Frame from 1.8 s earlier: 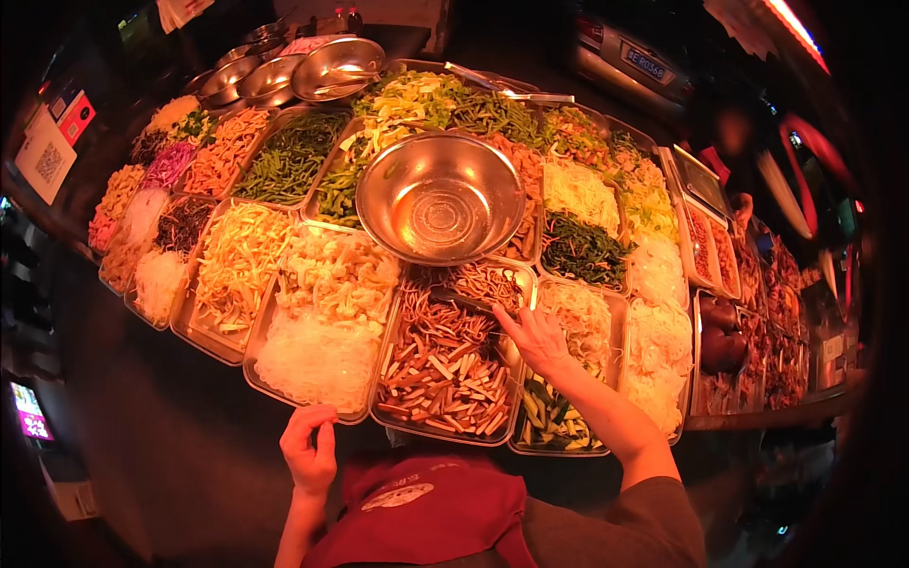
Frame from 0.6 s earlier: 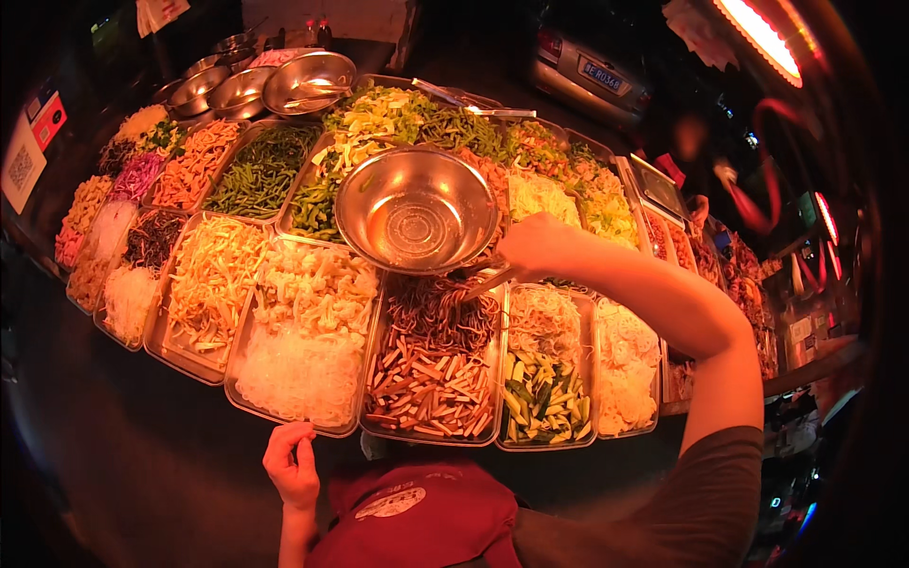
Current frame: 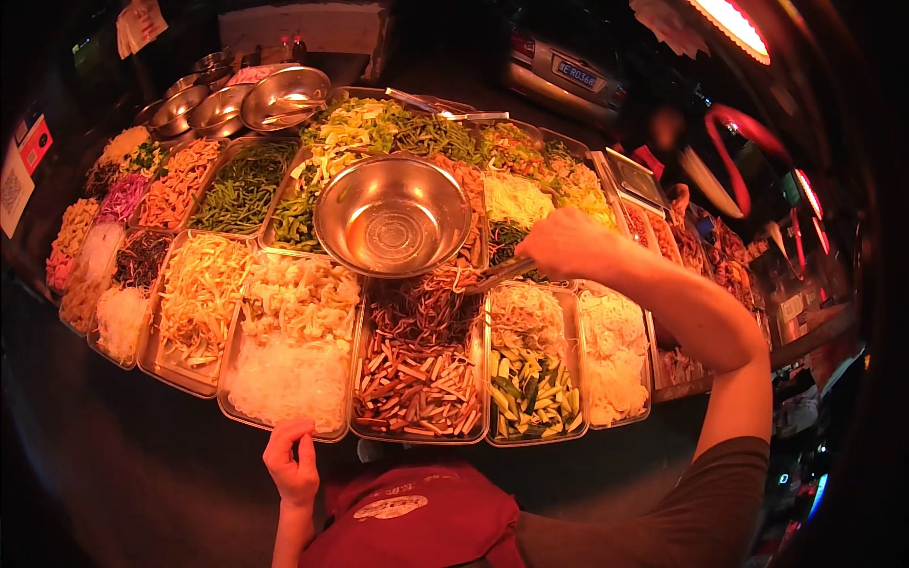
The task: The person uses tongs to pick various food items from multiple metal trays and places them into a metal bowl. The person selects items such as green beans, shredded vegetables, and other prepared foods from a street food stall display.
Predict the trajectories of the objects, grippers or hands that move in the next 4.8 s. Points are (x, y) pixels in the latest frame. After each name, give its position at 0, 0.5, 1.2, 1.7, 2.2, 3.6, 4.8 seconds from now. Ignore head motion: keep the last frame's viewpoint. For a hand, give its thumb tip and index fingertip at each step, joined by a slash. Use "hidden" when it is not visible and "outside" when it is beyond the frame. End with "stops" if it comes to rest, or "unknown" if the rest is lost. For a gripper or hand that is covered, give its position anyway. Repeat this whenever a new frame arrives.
metal serving tongs: (497, 274) (465, 279) (468, 287) (523, 313) (520, 291) (285, 360) (328, 362)
left hand: (307, 436)/(309, 431) (299, 440)/(303, 434) (317, 436)/(321, 431) (320, 445)/(324, 440) (303, 446)/(305, 439) (129, 417)/(131, 412) (141, 371)/(144, 363)
right hand: (548, 258)/(533, 257) (499, 279)/(504, 276) (509, 295)/(515, 295) (547, 305)/(552, 301) (566, 305)/(544, 270) (320, 361)/(309, 345) (383, 397)/(361, 353)

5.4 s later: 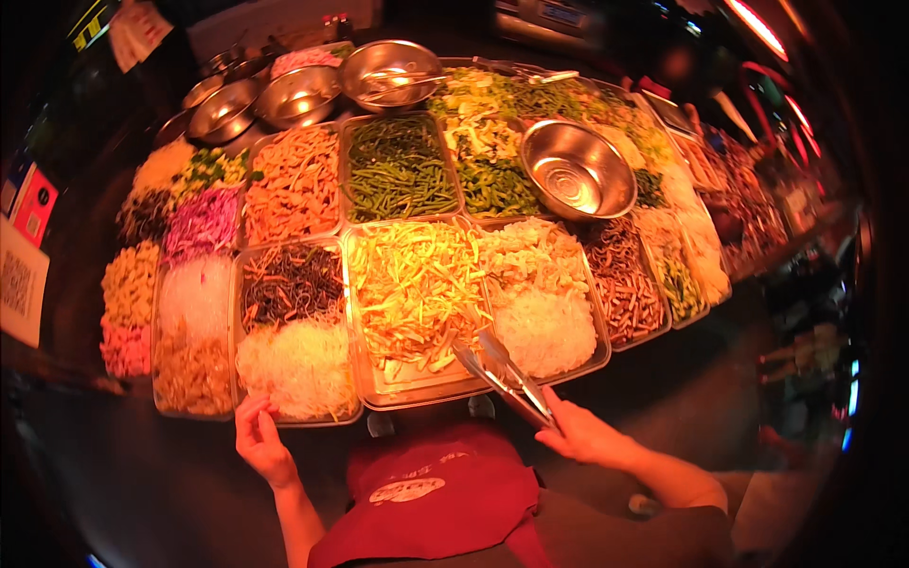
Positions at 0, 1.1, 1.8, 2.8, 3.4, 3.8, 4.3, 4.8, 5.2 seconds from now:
metal serving tongs: (507, 379) (477, 297) (453, 308) (486, 132) (509, 106) (476, 152) (491, 124) (495, 105) (501, 132)
left hand: (264, 413)/(266, 405) (240, 374)/(247, 368) (263, 367)/(269, 362) (242, 365)/(248, 358) (267, 316)/(272, 309) (270, 313)/(276, 305) (258, 324)/(263, 317) (265, 309)/(272, 302) (273, 310)/(278, 303)
right hand: (537, 435)/(546, 393) (473, 340)/(492, 314) (466, 366)/(476, 331) (509, 140)/(508, 136) (529, 105)/(528, 101) (495, 157)/(497, 148) (518, 127)/(521, 131) (519, 109)/(521, 112) (507, 123)/(516, 123)

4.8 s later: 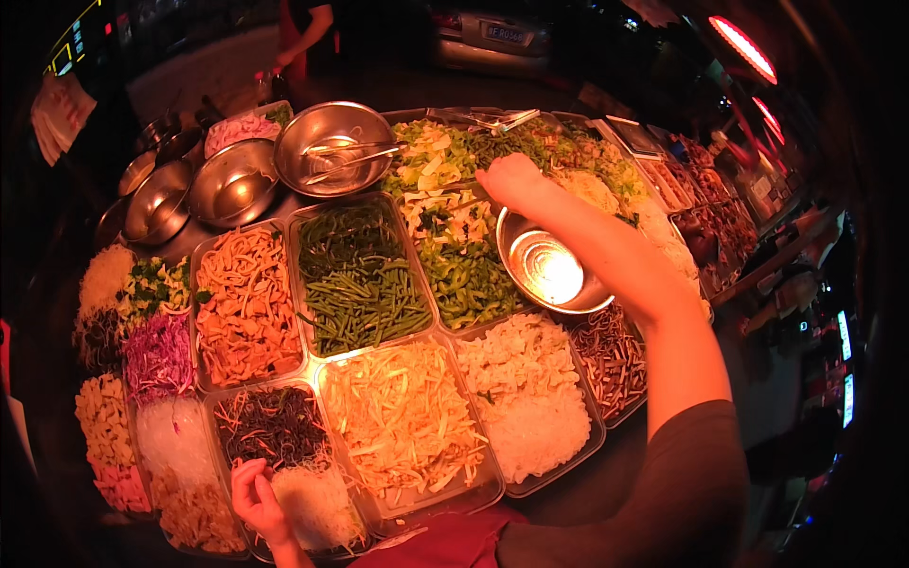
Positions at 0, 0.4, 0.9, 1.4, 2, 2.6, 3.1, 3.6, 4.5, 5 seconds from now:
metal serving tongs: (469, 186) (477, 216) (460, 208) (462, 183) (482, 218) (486, 192) (484, 194) (483, 229) (518, 124) (490, 253)
large empty steel bowl: (561, 254) (561, 254) (561, 254) (561, 254) (561, 254) (561, 254) (561, 254) (561, 254) (569, 290) (178, 297)
left hand: (259, 475)/(264, 466) (267, 473)/(270, 465) (267, 475)/(270, 467) (265, 476)/(269, 468) (264, 472)/(267, 464) (272, 471)/(276, 463) (283, 478)/(286, 470) (524, 352)/(523, 347) (521, 335)/(519, 326) (167, 439)/(170, 417)
right hand: (497, 189)/(499, 191) (484, 205)/(494, 202) (493, 200)/(498, 200) (483, 170)/(487, 171) (503, 198)/(508, 198) (508, 175)/(514, 176) (513, 186)/(520, 188) (508, 215)/(507, 210) (572, 150)/(559, 126) (528, 264)/(516, 246)

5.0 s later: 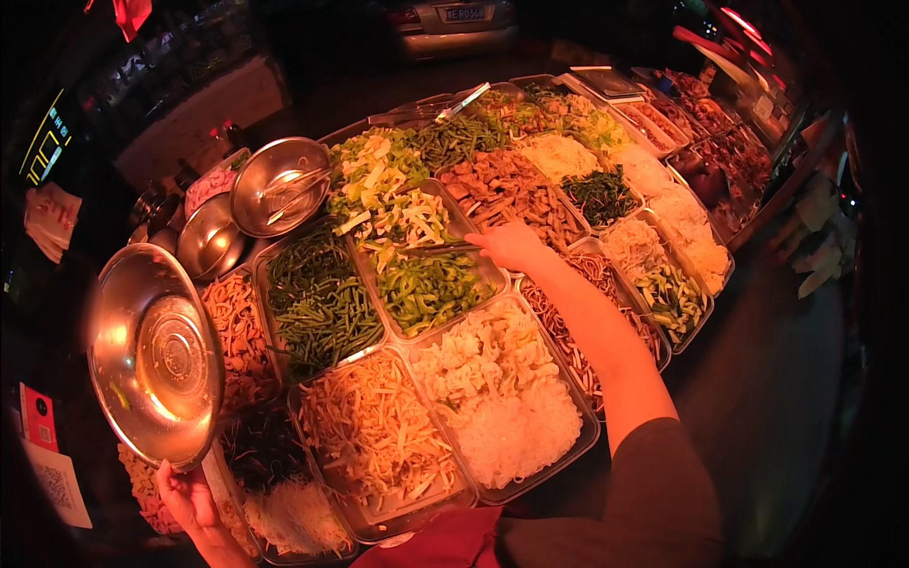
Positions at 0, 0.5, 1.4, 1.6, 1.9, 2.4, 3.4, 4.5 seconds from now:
metal serving tongs: (443, 250) (471, 257) (444, 240) (442, 243) (439, 228) (421, 185) (447, 209) (415, 282)
large empty steel bowl: (155, 355) (183, 382) (183, 375) (184, 389) (183, 390) (189, 389) (182, 405) (185, 415)
left hand: (166, 460)/(169, 444) (195, 482)/(194, 461) (191, 476)/(192, 455) (195, 484)/(195, 464) (194, 482)/(197, 466) (199, 482)/(202, 466) (199, 492)/(202, 478) (204, 501)/(204, 484)
right hand: (486, 253)/(471, 236) (524, 256)/(501, 242) (489, 229)/(464, 220) (488, 232)/(465, 219) (483, 223)/(469, 208) (460, 180)/(453, 172) (498, 208)/(494, 201) (455, 269)/(442, 255)

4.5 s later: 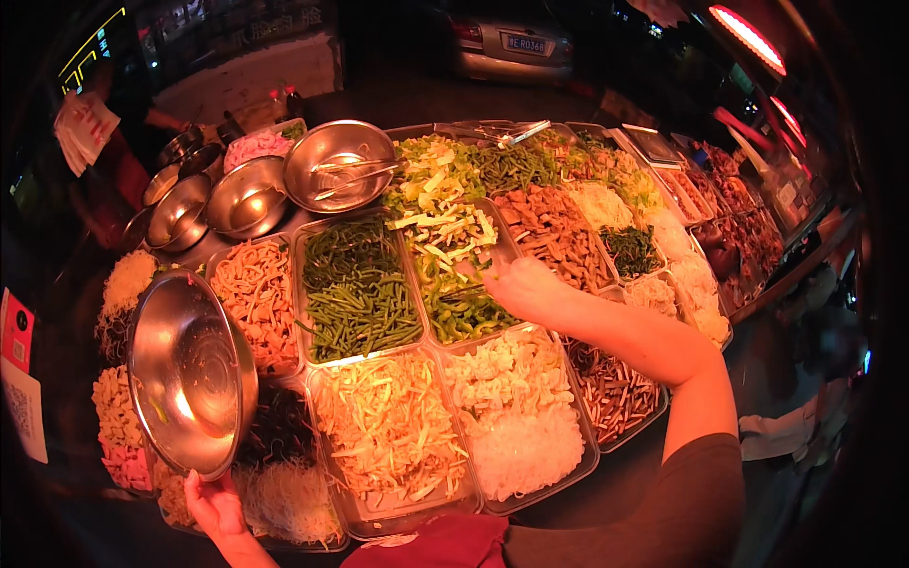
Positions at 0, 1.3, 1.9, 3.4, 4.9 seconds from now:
metal serving tongs: (466, 291) (411, 223) (450, 218) (521, 221) (381, 247)
large empty steel bowl: (192, 373) (176, 373) (179, 361) (177, 373) (524, 314)
left hand: (189, 470)/(192, 451) (175, 470)/(179, 452) (175, 463)/(179, 443) (184, 473)/(183, 457) (272, 466)/(277, 462)
right hand: (507, 287)/(496, 271) (449, 217)/(452, 213) (484, 213)/(482, 206) (542, 255)/(548, 234) (387, 267)/(400, 259)

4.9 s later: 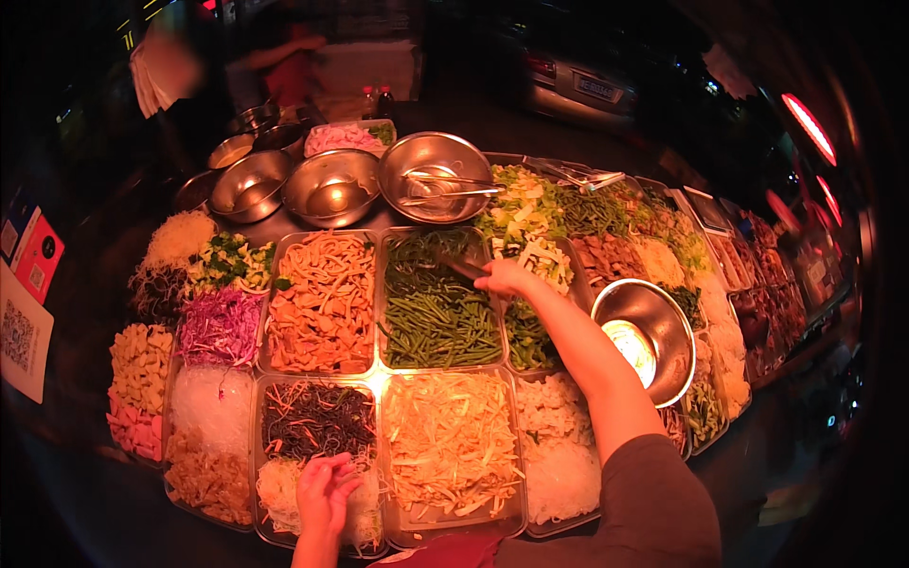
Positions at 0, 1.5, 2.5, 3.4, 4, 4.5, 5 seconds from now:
metal serving tongs: (466, 267) (419, 240) (481, 322) (448, 301) (479, 349) (487, 290) (485, 337)
left hand: (325, 466)/(331, 463) (289, 461)/(294, 458) (317, 445)/(323, 443) (330, 442)/(337, 440) (294, 438)/(300, 433) (284, 447)/(290, 443) (279, 451)/(283, 446)
right hand: (471, 287)/(481, 282) (437, 237)/(448, 234) (533, 337)/(510, 319) (507, 312)/(478, 295) (534, 364)/(520, 336) (546, 311)/(526, 287) (535, 339)/(517, 323)

